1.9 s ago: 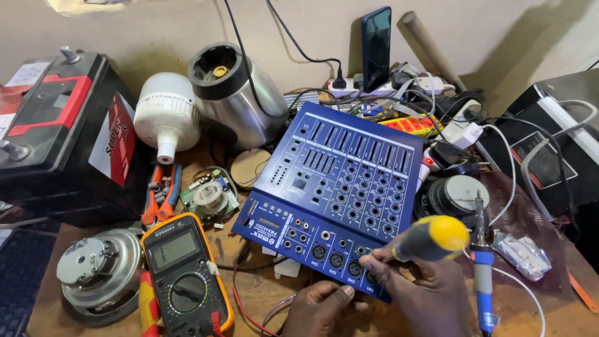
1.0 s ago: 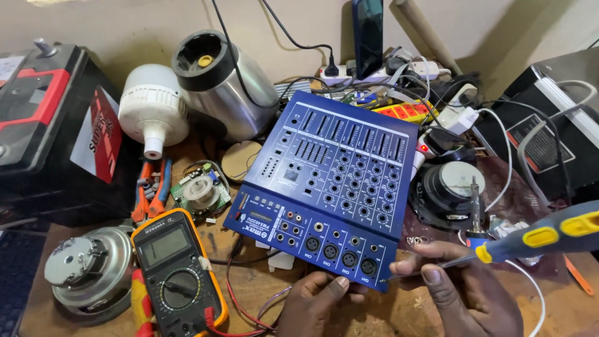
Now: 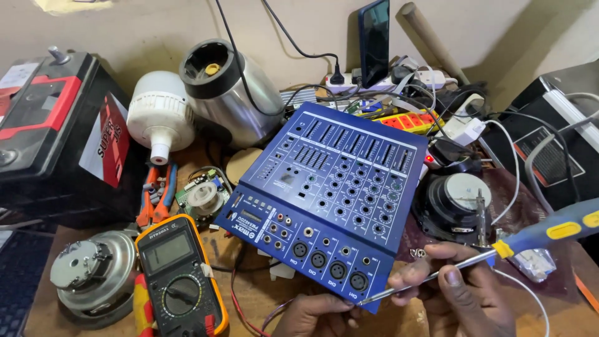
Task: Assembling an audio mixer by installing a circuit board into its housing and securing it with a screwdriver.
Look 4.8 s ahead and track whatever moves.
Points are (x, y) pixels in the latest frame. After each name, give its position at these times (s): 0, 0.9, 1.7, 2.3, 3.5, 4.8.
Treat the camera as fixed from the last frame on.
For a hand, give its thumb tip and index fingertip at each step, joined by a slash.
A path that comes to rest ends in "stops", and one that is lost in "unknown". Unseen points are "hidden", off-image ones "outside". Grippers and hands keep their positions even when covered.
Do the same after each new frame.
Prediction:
small screw: (358, 304) (366, 312) (361, 314) (368, 310) (372, 303) (370, 292)
left hand: (352, 301)/(362, 287) (346, 291)/(359, 281) (348, 285)/(361, 280) (351, 269)/(361, 284) (352, 269)/(371, 285) (355, 272)/(374, 284)
right hand: (447, 272)/(431, 251) (451, 279)/(435, 258) (444, 276)/(430, 256) (451, 275)/(438, 256) (446, 271)/(436, 252) (434, 267)/(428, 251)

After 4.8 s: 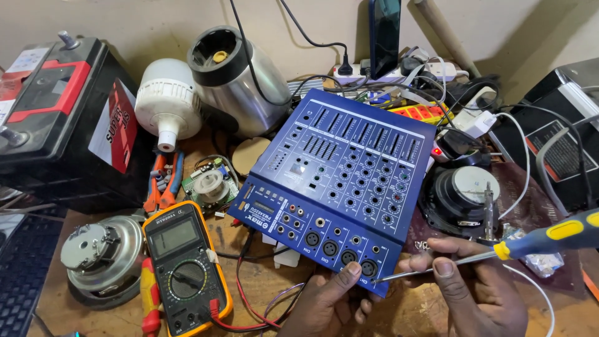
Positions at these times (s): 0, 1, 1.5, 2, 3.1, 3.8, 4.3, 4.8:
blue and yellow screwdriver: (502, 251) (496, 246) (505, 250) (499, 260) (518, 253) (516, 238) (506, 239) (449, 254)
small screw: (373, 282) (372, 283) (378, 281) (373, 277) (378, 278) (385, 297) (371, 309) hidden
left hand: (359, 262)/(377, 274) (360, 262)/(377, 275) (360, 262)/(375, 278) (362, 267)/(374, 279) (366, 302)/(373, 295) (352, 335)/(387, 292) (369, 311)/(382, 300) (247, 257)/(253, 256)
right hand: (440, 258)/(434, 242) (437, 255)/(431, 240) (442, 257)/(438, 241) (436, 263)/(430, 249) (451, 259)/(447, 241) (472, 255)/(458, 240) (460, 261)/(442, 241) (434, 266)/(420, 249)

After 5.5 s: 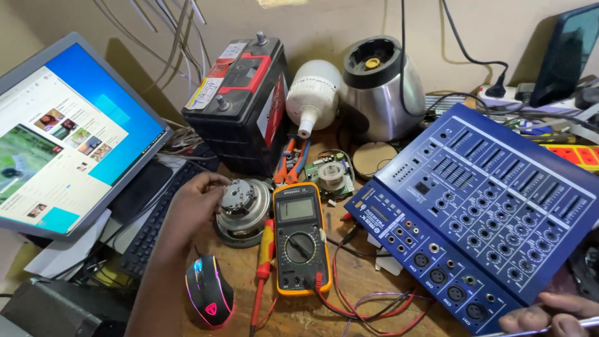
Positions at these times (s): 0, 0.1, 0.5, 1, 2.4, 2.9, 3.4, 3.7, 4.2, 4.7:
blue and yellow screwdriver: (522, 332) (524, 329) (580, 323) (535, 330) outside outside outside outside outside outside
small screw: hidden hidden hidden hidden (496, 330) (506, 325) (485, 323) (486, 323) hidden hidden
left hand: (221, 193)/(232, 188) (221, 197)/(231, 194) (243, 198)/(249, 193) (244, 187)/(246, 196) (494, 328)/(496, 327) (455, 311)/(440, 335) (457, 313)/outside (456, 315)/(429, 326) (458, 313)/(425, 325) (460, 313)/(429, 330)
right hand: (567, 316)/(548, 299) (566, 318)/(544, 297) (562, 315)/(539, 296) (565, 318)/(543, 297) outside outside/(594, 332) (530, 327)/(533, 316) (529, 330)/(528, 314) (511, 334)/(513, 312) (493, 326)/(501, 330)

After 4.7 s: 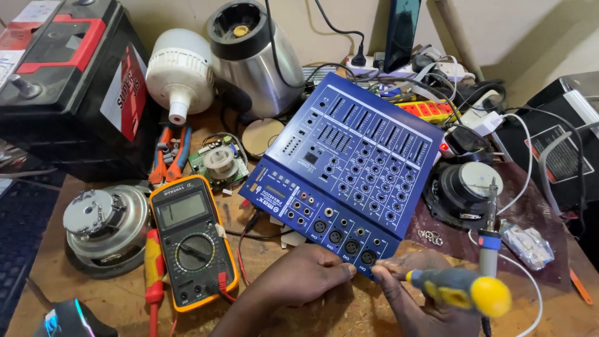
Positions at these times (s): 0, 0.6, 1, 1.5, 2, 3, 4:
blue and yellow screwdriver: (431, 283) (454, 297) (523, 293) (497, 281) (516, 284) (514, 281) (476, 271)
small screw: hidden hidden (374, 268) (353, 269) (367, 268) (374, 256) hidden
left hand: (356, 266)/(334, 291) (355, 271)/(348, 290) (352, 271)/(360, 254) (359, 265)/(369, 253) (367, 265)/(367, 263) (356, 263)/(364, 267) (356, 277)/(354, 294)
right hand: (380, 269)/(385, 270) (387, 276)/(390, 274) (478, 270)/(450, 258) (457, 263)/(431, 255) (475, 263)/(447, 253) (455, 261)/(445, 239) (413, 248)/(404, 229)

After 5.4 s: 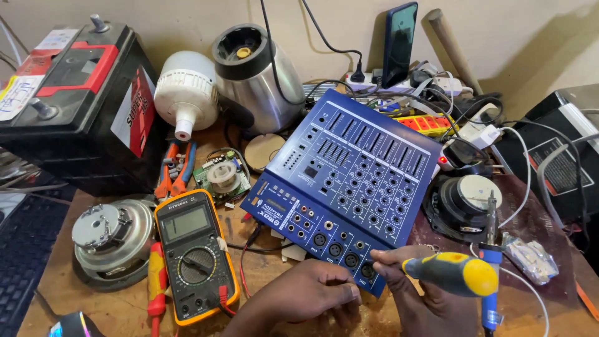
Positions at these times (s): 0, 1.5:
blue and yellow screwdriver: (426, 269) (423, 289)
left hand: (356, 289)/(356, 307) (380, 276)/(384, 275)
right hand: (383, 260)/(379, 261) (433, 335)/(422, 268)

